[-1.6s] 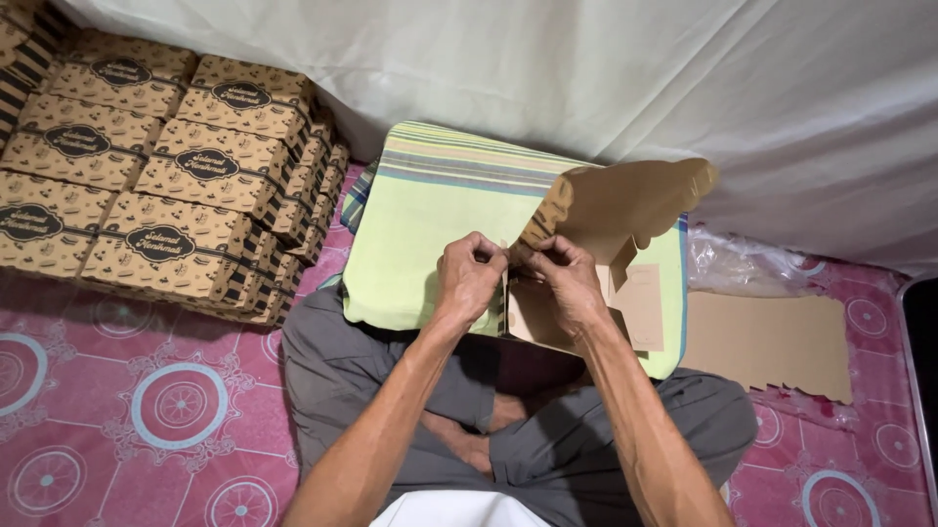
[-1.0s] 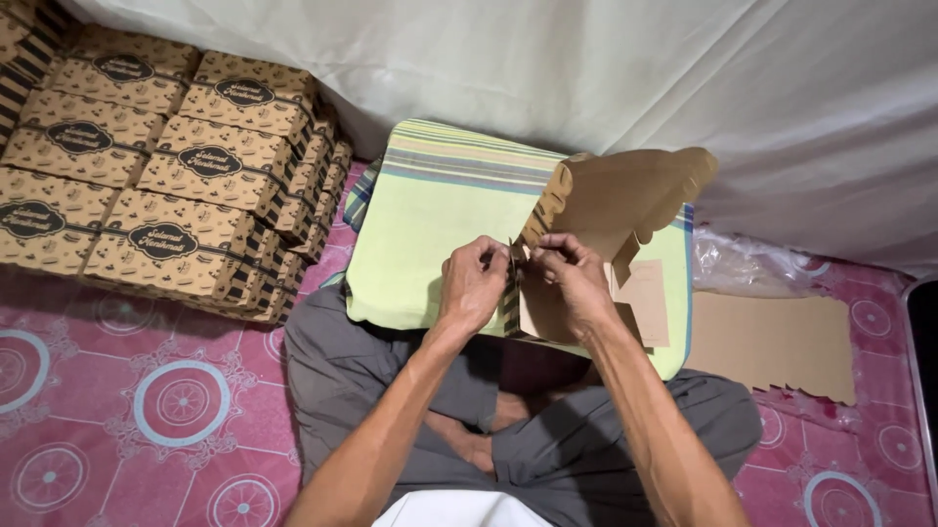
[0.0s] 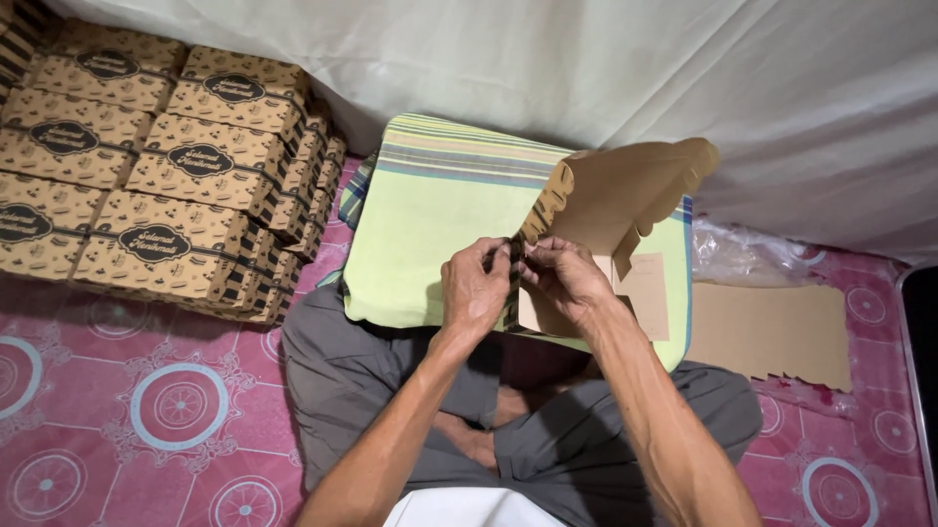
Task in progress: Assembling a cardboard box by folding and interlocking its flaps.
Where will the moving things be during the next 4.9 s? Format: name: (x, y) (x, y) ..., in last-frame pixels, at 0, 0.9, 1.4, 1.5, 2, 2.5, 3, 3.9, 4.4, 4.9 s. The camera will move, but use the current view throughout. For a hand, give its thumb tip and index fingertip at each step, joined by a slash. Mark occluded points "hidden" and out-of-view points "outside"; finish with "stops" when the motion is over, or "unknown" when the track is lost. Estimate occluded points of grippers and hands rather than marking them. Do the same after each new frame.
brown cardboard box with printed lid: (592, 243) (545, 231) (531, 220) (527, 217) (526, 211) (535, 215) (538, 219) (532, 210) stops
left hand: (502, 251)/(509, 246) (477, 230)/(469, 220) (503, 233)/(474, 216) (558, 284)/(533, 270) (556, 296)/(544, 306) (554, 297)/(545, 307) (552, 297)/(541, 312) (555, 291)/(550, 292) stops
right hand: (528, 249)/(534, 249) (532, 270)/(523, 265) (582, 294)/(599, 289) (577, 305)/(585, 301) (570, 306)/(578, 295) (556, 307)/(563, 298) (560, 308)/(566, 301) (572, 291)/(580, 287) stops

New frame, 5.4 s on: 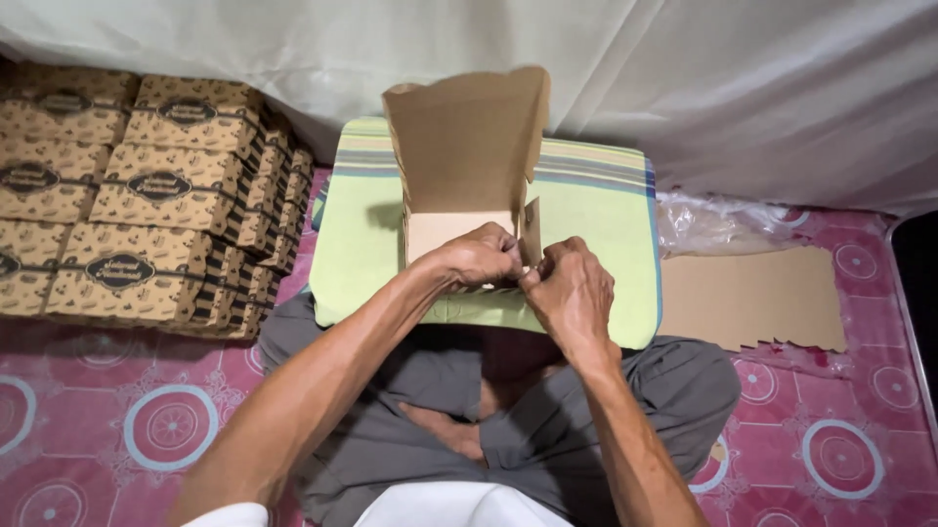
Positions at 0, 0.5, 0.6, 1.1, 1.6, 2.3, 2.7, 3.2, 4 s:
brown cardboard box with printed lid: (465, 202) (458, 205) (458, 203) (459, 204) (463, 195) (486, 188) (488, 186) (476, 195) (458, 208)
left hand: (517, 267)/(514, 273) (514, 276)/(505, 279) (515, 277)/(507, 278) (511, 285)/(507, 284) (502, 235)/(505, 246) (545, 199)/(522, 198) (521, 204)/(519, 197) (524, 202)/(526, 191) (502, 223)/(506, 216)
right hand: (537, 277)/(543, 284) (528, 264)/(550, 263) (531, 264)/(541, 278) (528, 278)/(537, 292) (532, 279)/(538, 291) (525, 276)/(537, 297) (536, 272)/(545, 266) (531, 257)/(541, 238) (519, 221)/(521, 214)

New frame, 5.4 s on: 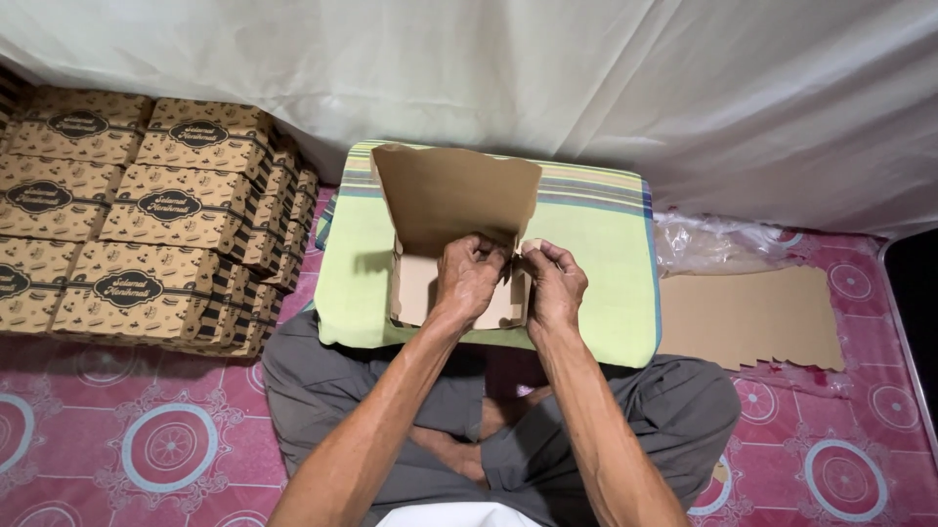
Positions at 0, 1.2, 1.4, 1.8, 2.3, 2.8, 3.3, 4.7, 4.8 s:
brown cardboard box with printed lid: (459, 242) (451, 238) (455, 235) (454, 232) (456, 230) (458, 232) (456, 232) (477, 246) (477, 247)
left hand: (500, 255)/(504, 254) (495, 250)/(498, 259) (494, 244)/(501, 254) (501, 250)/(500, 250) (500, 248)/(503, 250) (497, 247)/(501, 249) (497, 249)/(503, 257) (434, 241)/(390, 204) (443, 210)/(390, 167)
right hand: (524, 248)/(537, 242) (522, 253)/(526, 245) (524, 253)/(528, 245) (524, 256)/(525, 259) (524, 255)/(523, 261) (524, 255)/(522, 260) (519, 257)/(515, 262) (527, 221)/(555, 201) (548, 198)/(568, 174)

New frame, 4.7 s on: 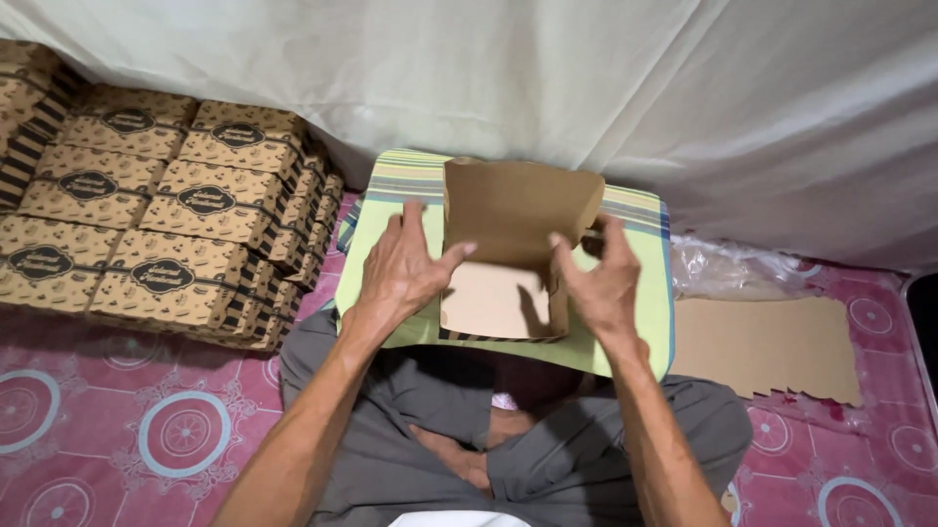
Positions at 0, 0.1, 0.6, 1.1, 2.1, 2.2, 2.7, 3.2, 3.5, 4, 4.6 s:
brown cardboard box with printed lid: (507, 255) (508, 255) (498, 249) (497, 257) (493, 278) (492, 279) (497, 279) (497, 279) (497, 268) (525, 252) (532, 252)
left hand: (466, 247)/(425, 210) (480, 217)/(430, 173) (438, 187)/(459, 166) (442, 194)/(468, 175) (526, 211)/(525, 230) (522, 208)/(523, 234) (529, 215)/(507, 239) (447, 216)/(440, 247) (429, 208)/(444, 186) (439, 228)/(454, 235) (441, 252)/(461, 245)
right hand: (557, 233)/(584, 216) (580, 212)/(601, 190) (587, 208)/(592, 171) (580, 199)/(574, 192) (576, 219)/(557, 225) (577, 222)/(555, 226) (561, 222)/(553, 220) (561, 226)/(549, 221) (555, 252)/(567, 190) (608, 208)/(599, 206) (466, 226)/(478, 233)

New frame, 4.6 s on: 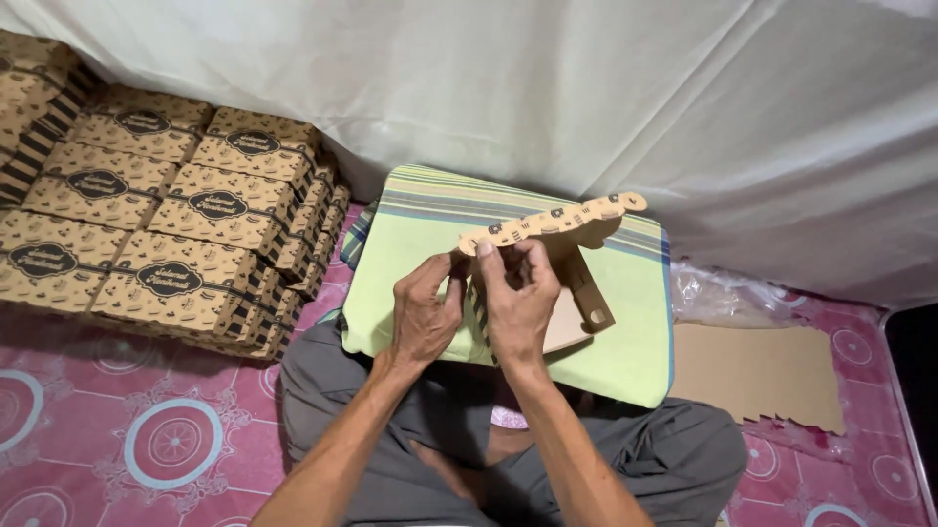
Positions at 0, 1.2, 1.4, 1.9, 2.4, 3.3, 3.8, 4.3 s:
left hand: (457, 269)/(477, 263) (490, 257)/(495, 226) (494, 256)/(510, 240) (497, 259)/(510, 249) (486, 262)/(483, 256) (497, 274)/(497, 270) (497, 279)/(498, 275) (499, 273)/(506, 267)
right hand: (485, 245)/(495, 253) (505, 264)/(504, 263) (512, 269)/(510, 270) (508, 270)/(512, 275) (514, 269)/(518, 271) (515, 278)/(517, 280) (515, 288)/(511, 286) (512, 273)/(516, 277)

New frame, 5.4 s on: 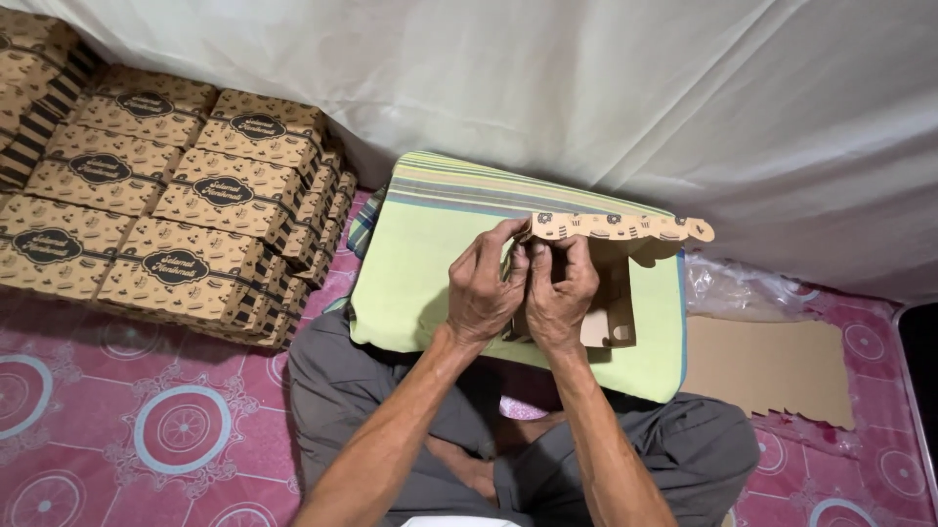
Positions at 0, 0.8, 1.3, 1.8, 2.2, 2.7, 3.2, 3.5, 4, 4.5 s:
brown cardboard box with printed lid: (589, 277) (592, 277) (588, 263) (593, 258) (589, 264) (562, 276) (533, 263) (536, 266) (523, 263) (524, 255)
left hand: (519, 244)/(523, 219) (516, 248)/(524, 239) (531, 249)/(529, 220) (542, 239)/(529, 219) (528, 222)/(522, 211) (507, 186)/(500, 194) (476, 172)/(476, 183) (471, 184)/(466, 167) (625, 255)/(612, 260) (614, 262)/(598, 263)
right hand: (537, 243)/(535, 247) (530, 244)/(534, 243) (536, 241)/(536, 246) (543, 233)/(538, 235) (548, 255)/(543, 247) (601, 293)/(616, 288) (600, 277)/(620, 259) (624, 253)/(634, 247) (629, 259)/(630, 253) (617, 254)/(623, 253)

